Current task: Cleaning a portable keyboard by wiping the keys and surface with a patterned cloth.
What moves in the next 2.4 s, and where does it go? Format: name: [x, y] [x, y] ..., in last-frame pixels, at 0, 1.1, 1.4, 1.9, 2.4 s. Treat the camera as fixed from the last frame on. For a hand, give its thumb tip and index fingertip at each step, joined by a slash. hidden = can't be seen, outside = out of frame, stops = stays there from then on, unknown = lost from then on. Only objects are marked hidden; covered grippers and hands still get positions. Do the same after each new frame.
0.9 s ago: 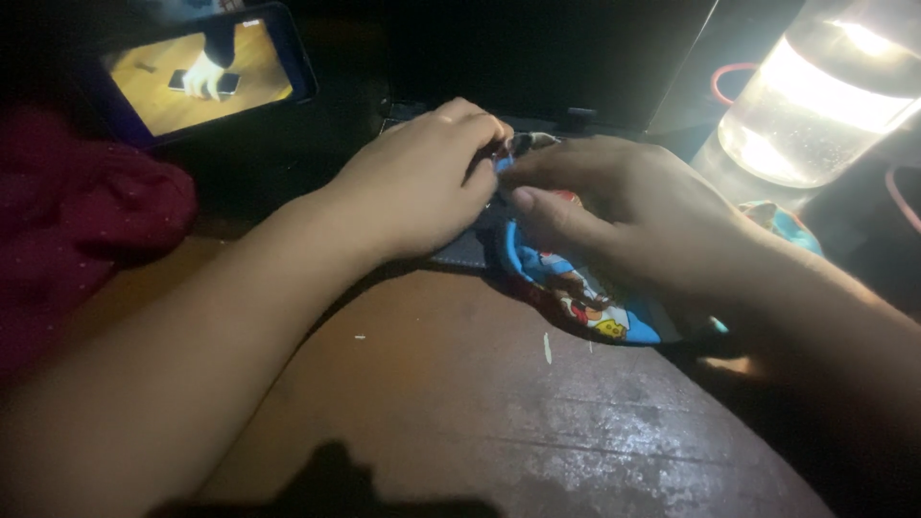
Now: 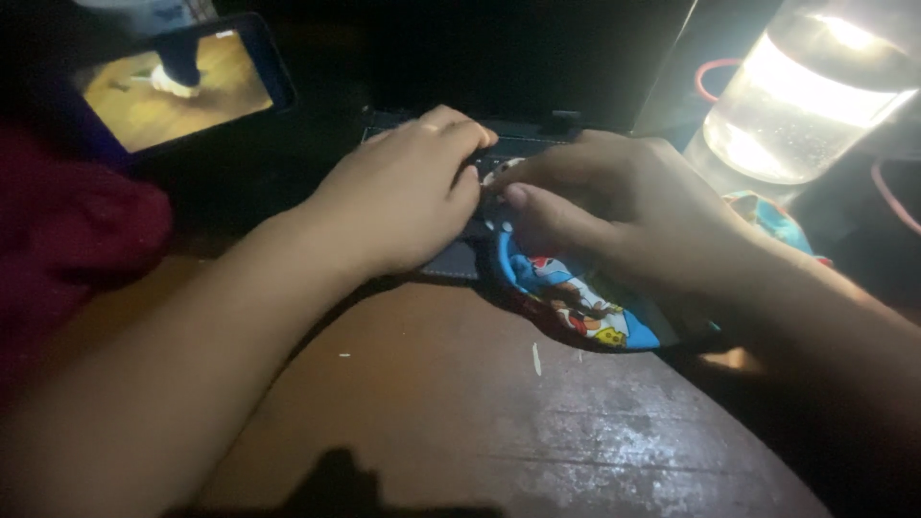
blue cartoon-patterned cloth: [597, 279] [613, 267] [615, 269] [614, 272] [632, 252]
right hand: [530, 205]/[518, 182] [532, 155]/[553, 190] [527, 158]/[556, 191] [528, 163]/[554, 196] [554, 178]/[555, 174]

